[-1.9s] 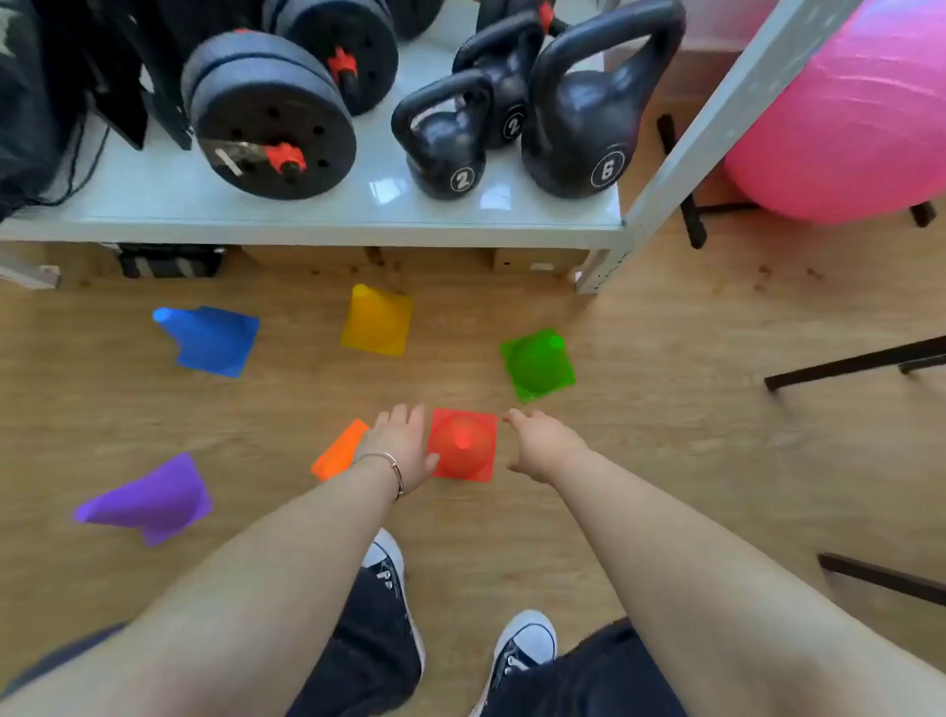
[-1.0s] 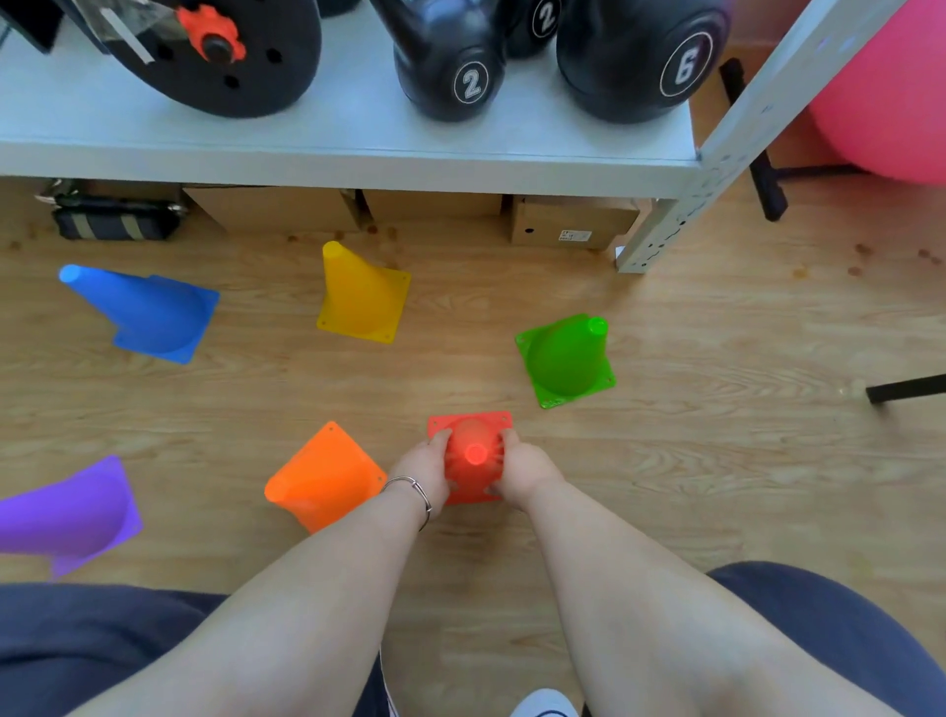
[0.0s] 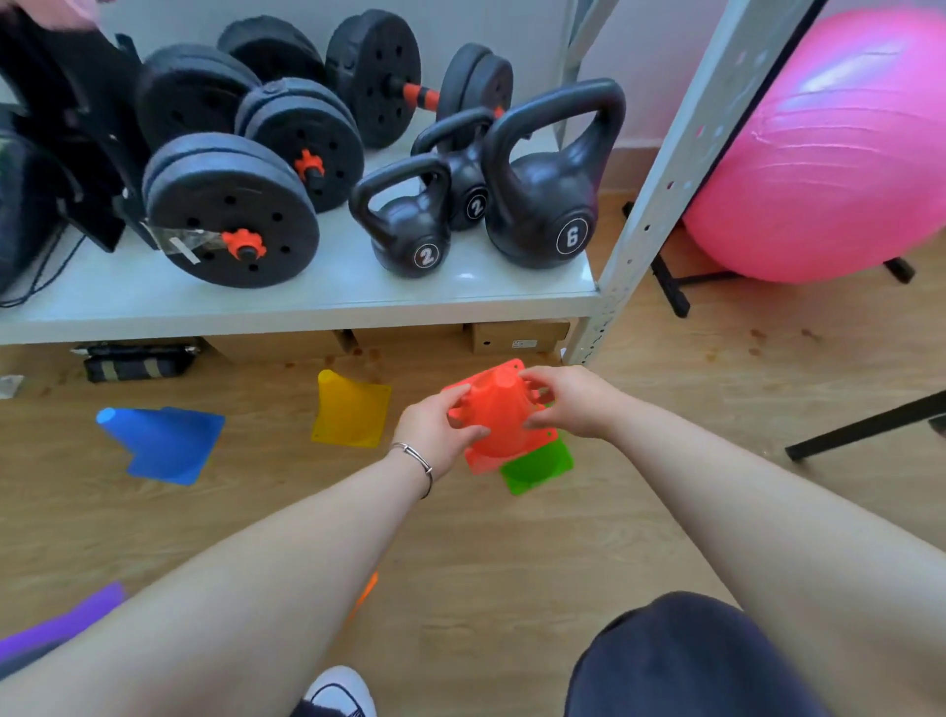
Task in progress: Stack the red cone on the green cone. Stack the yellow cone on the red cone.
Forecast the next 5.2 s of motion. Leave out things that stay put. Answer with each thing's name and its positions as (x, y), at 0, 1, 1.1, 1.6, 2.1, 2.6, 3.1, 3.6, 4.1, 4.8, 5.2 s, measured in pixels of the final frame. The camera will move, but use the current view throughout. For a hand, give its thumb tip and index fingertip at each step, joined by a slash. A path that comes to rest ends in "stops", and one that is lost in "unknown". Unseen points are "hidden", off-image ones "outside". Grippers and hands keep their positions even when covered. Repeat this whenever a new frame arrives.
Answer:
red cone: (503, 412) (537, 452) (537, 452) (536, 453) (483, 479) (479, 483) (474, 495) stops
yellow cone: (349, 408) (349, 408) (349, 408) (349, 408) (349, 408) (349, 408) (349, 408) (349, 408) (349, 408) (361, 416) (382, 402)
left hand: (490, 432)/(473, 387) (526, 457)/(513, 429) (524, 455)/(513, 430) (524, 465)/(513, 435) (472, 494)/(458, 458) (454, 491)/(443, 454) (421, 454)/(393, 410) (335, 431)/(302, 382) (295, 409)/(304, 367) (336, 420)/(338, 399) (363, 410)/(358, 375)
right hand: (522, 429)/(519, 375) (557, 455)/(552, 423) (557, 454)/(551, 426) (558, 464)/(554, 431) (498, 496)/(497, 452) (504, 485)/(501, 460) (491, 433)/(502, 397) (423, 408)/(424, 375) (374, 404)/(376, 371) (367, 423)/(379, 392) (390, 408)/(398, 370)

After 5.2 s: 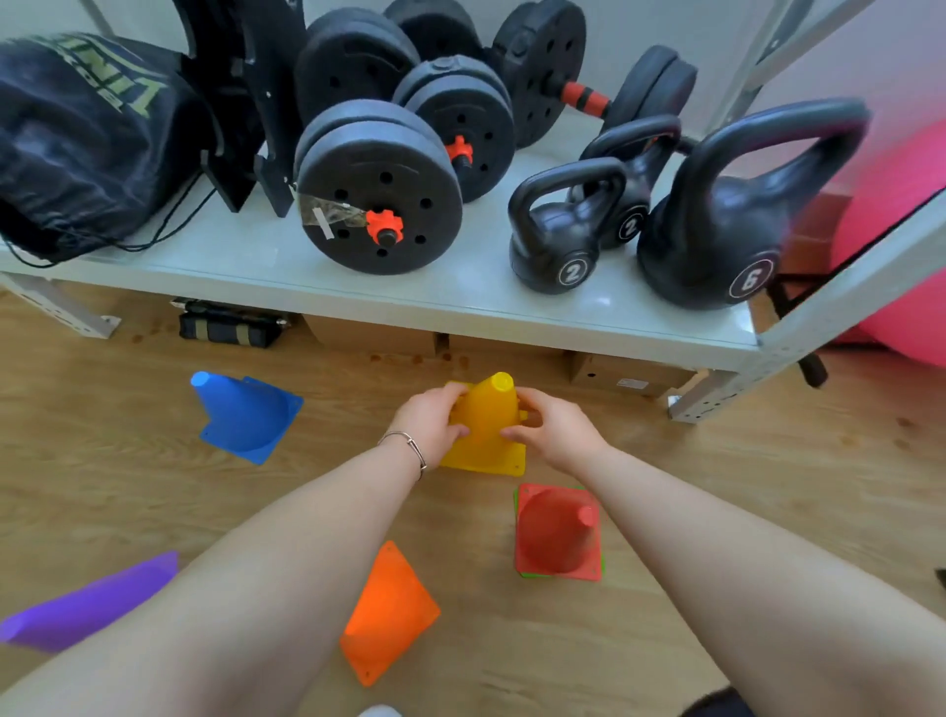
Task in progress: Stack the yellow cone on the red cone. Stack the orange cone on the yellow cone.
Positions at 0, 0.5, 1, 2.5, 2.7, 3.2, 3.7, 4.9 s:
yellow cone: (489, 424) (587, 474) (588, 524) (557, 527) stops
orange cone: (384, 615) (384, 615) (384, 615) (384, 615) (384, 615) (384, 615) (384, 615) (376, 569)
left hand: (466, 429)/(465, 388) (564, 475)/(558, 427) (571, 526)/(562, 484) (526, 515)/(531, 469) (516, 487)/(506, 433) (391, 488)/(359, 429) (279, 626)/(226, 580) (360, 604)/(344, 546)
right hand: (501, 435)/(511, 391) (609, 481)/(603, 427) (607, 539)/(606, 486) (624, 511)/(612, 481) (620, 472)/(618, 437) (494, 455)/(487, 420) (427, 553)/(415, 529) (413, 583)/(400, 514)

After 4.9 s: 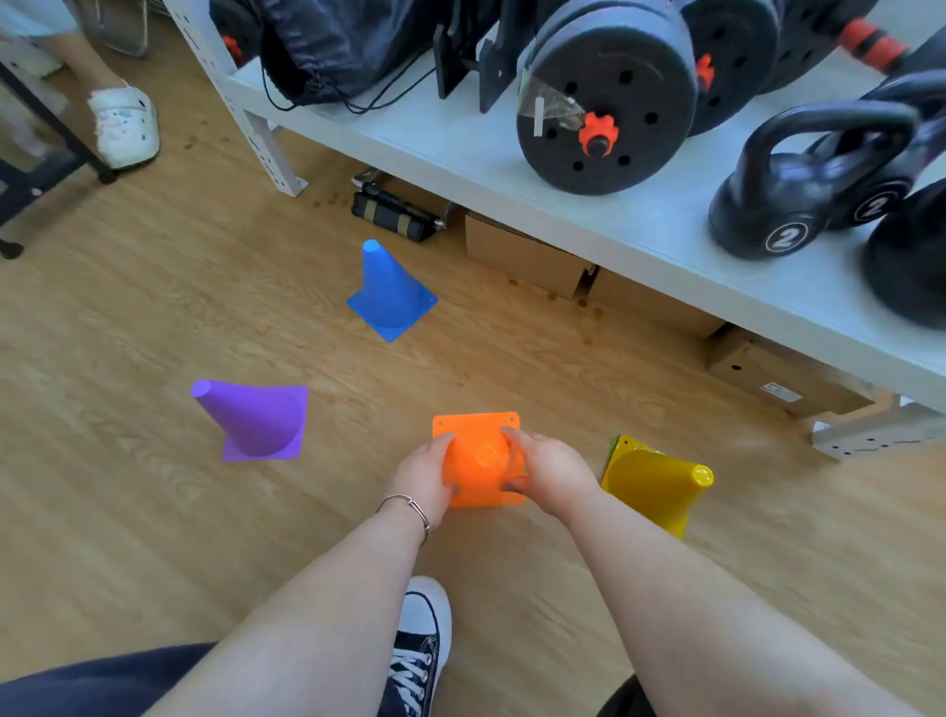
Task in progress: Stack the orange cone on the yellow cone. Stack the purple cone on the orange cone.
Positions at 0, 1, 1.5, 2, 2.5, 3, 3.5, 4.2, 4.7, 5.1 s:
orange cone: (480, 458) (707, 459) (679, 496) (668, 492) (658, 492) (655, 490) (634, 459) stops
left hand: (451, 485)/(449, 432) (661, 469)/(664, 396) (646, 497)/(655, 442) (638, 495)/(646, 449) (635, 500)/(643, 453) (635, 488)/(633, 443) (657, 417)/(627, 359) (480, 324)/(444, 260) (292, 335)/(266, 284) (190, 394)/(150, 359)
right hand: (501, 487)/(505, 425) (710, 492)/(727, 421) (690, 531)/(707, 481) (676, 526)/(701, 476) (669, 522)/(699, 480) (676, 521)/(702, 480) (729, 440)/(775, 404) (577, 328)/(613, 284) (410, 317)/(445, 275) (330, 354)/(350, 307)

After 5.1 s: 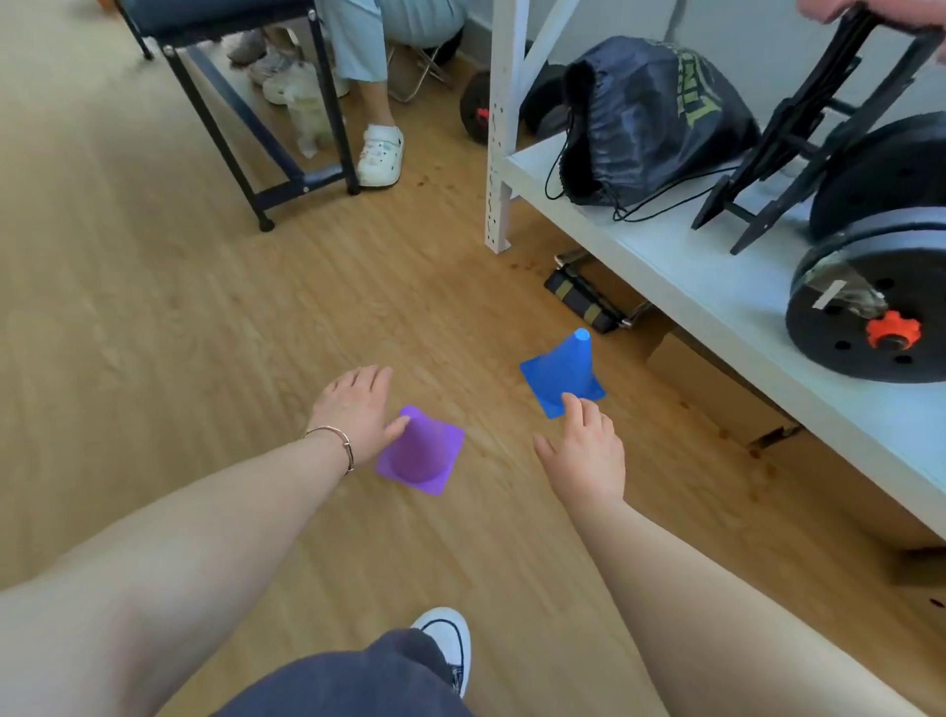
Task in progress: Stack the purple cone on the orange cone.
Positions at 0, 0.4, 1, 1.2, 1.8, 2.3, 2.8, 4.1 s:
purple cone: (420, 448) (420, 448) (417, 449) (426, 448) (479, 474) (565, 482) (705, 507) (788, 690)
left hand: (406, 418)/(383, 374) (377, 439)/(368, 399) (389, 455)/(395, 421) (398, 454)/(405, 426) (459, 476)/(465, 443) (548, 489)/(562, 450) (706, 520)/(733, 476) outside/(846, 677)
right hand: (540, 432)/(569, 394) (466, 433)/(492, 400) (440, 455)/(448, 426) (439, 457)/(448, 418) (490, 475)/(498, 436) (588, 495)/(593, 451) (755, 544)/(769, 489) outside

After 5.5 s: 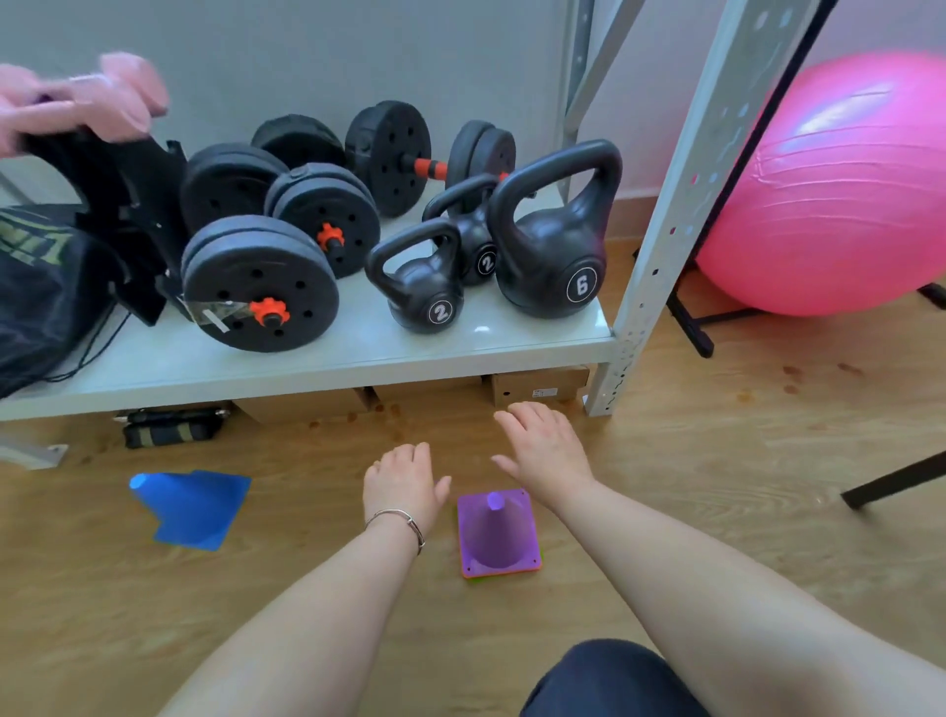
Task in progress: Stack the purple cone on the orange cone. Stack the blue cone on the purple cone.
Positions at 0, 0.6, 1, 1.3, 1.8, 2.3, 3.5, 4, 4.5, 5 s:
blue cone: (192, 506) (192, 506) (192, 506) (192, 506) (192, 506) (191, 504) (258, 484) (385, 453) (496, 494) (498, 525)
left hand: (447, 473)/(424, 450) (321, 443)/(295, 418) (191, 422)/(166, 396) (138, 480)/(119, 449) (111, 523)/(97, 500) (157, 526)/(158, 499) (230, 502)/(231, 465) (354, 465)/(361, 426) (469, 503)/(471, 463) (474, 540)/(473, 503)
right hand: (497, 461)/(503, 421) (411, 428)/(421, 390) (310, 410)/(320, 375) (245, 440)/(255, 404) (212, 473)/(219, 441) (201, 503)/(209, 478) (264, 487)/(270, 447) (409, 465)/(406, 419) (523, 503)/(510, 457) (522, 531)/(508, 491)

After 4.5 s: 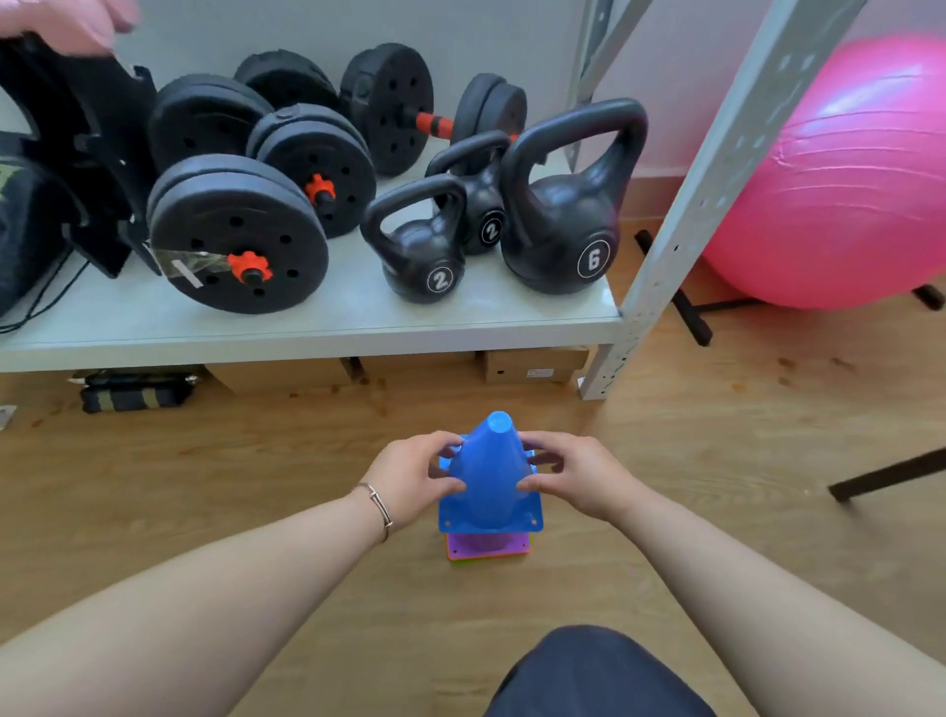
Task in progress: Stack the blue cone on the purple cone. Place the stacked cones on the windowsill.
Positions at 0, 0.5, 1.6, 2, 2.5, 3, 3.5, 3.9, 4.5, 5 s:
green cone: hidden hidden hidden (443, 502) (437, 504) (432, 506) (416, 496) (397, 484) hidden hidden
blue cone: (492, 476) (489, 508) (487, 511) (488, 508) (485, 512) (482, 526) (478, 515) (456, 525) hidden hidden
left hand: (462, 485)/(466, 442) (464, 523)/(464, 484) (462, 526)/(465, 490) (447, 519)/(439, 495) (437, 527)/(453, 532) (438, 534)/(447, 541) (433, 524)/(437, 522) (393, 523)/(419, 531) unknown
right hand: (521, 487)/(508, 438) (515, 515)/(501, 474) (512, 528)/(508, 480) (534, 508)/(532, 490) (522, 497)/(517, 515) (516, 517)/(510, 531) (517, 501)/(510, 510) (518, 530)/(509, 516) unknown

